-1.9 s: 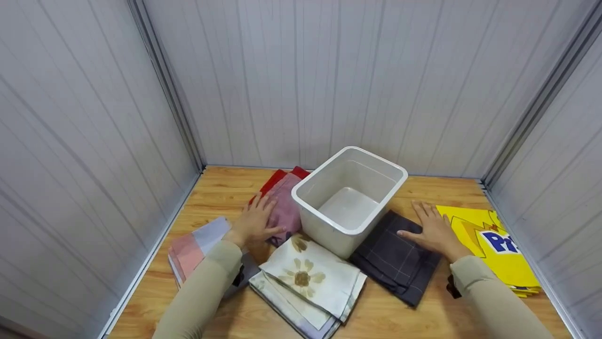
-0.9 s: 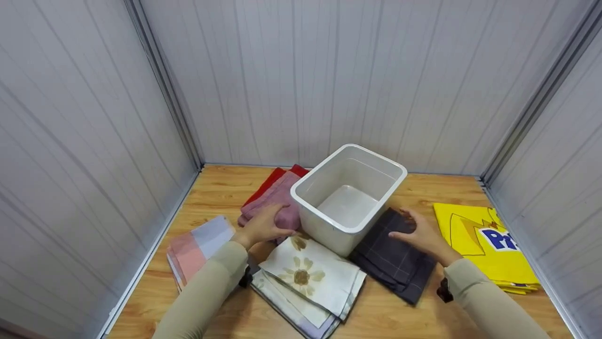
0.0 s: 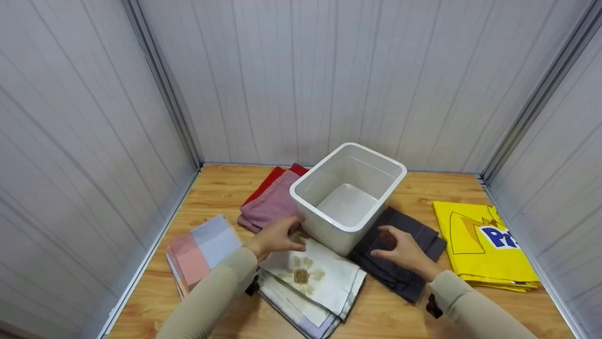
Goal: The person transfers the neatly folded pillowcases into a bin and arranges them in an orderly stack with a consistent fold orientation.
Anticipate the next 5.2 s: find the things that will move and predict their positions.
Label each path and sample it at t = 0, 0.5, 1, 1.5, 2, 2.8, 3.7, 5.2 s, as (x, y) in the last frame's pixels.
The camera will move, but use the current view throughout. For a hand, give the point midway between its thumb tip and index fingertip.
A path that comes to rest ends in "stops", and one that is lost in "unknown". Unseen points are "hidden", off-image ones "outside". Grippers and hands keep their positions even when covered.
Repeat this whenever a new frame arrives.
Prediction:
white floral pillowcase: (309, 281) (309, 281) (309, 281) (309, 280) (308, 281) (314, 283) (321, 279) (344, 252)
left hand: (303, 232) (308, 239) (308, 245) (309, 248) (304, 247) (300, 244) (295, 243) (312, 232)
right hand: (372, 239) (359, 250) (348, 256) (342, 265) (339, 269) (346, 271) (353, 257) (365, 223)

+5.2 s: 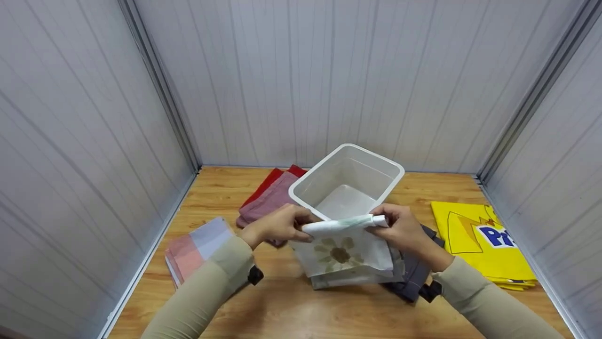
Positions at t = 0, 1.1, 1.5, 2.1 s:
white floral pillowcase: (344, 252) (339, 251) (336, 251) (337, 237)
left hand: (312, 233) (335, 225) (335, 222) (327, 208)
right hand: (364, 224) (352, 217) (355, 215) (366, 214)

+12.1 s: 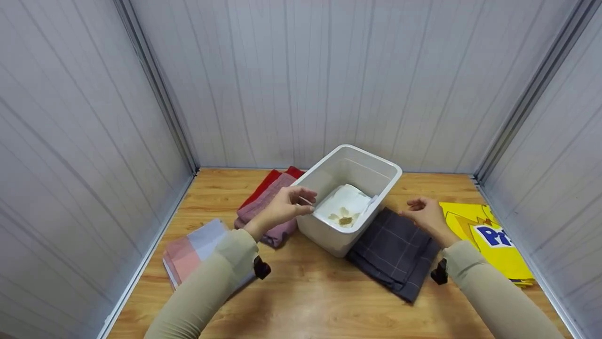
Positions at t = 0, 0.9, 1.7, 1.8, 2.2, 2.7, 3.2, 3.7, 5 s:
left hand: (312, 201) (318, 229) (327, 254) (328, 256) (341, 262) (353, 265) (356, 263) (360, 266) (366, 256)
right hand: (400, 206) (402, 217) (403, 224) (404, 225) (405, 223) (404, 222) (404, 225) (403, 237) (407, 239)

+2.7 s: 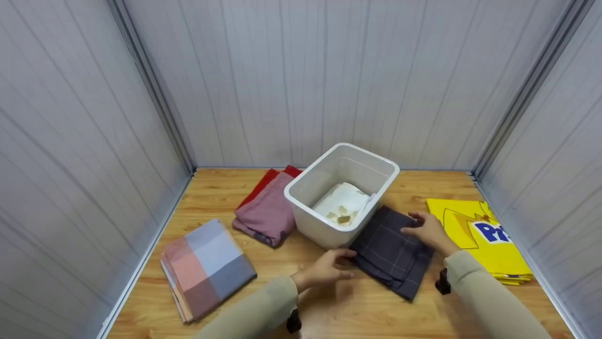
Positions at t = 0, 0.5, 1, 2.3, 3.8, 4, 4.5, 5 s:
dark gray checked pillowcase: (392, 252) (392, 252) (393, 254) (397, 261) (402, 265) (400, 264) (396, 268) (390, 267)
left hand: (352, 263) (355, 262) (359, 264) (365, 254) (372, 251) (373, 253) (370, 257) (361, 256)
right hand: (402, 220) (402, 223) (402, 235) (405, 237) (404, 238) (405, 236) (402, 238) (403, 240)

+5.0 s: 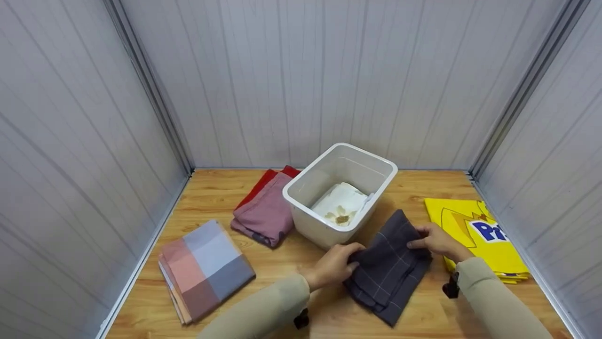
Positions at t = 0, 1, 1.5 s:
dark gray checked pillowcase: (388, 266) (382, 250) (380, 239)
left hand: (359, 256) (344, 250) (342, 244)
right hand: (402, 240) (401, 223) (400, 215)

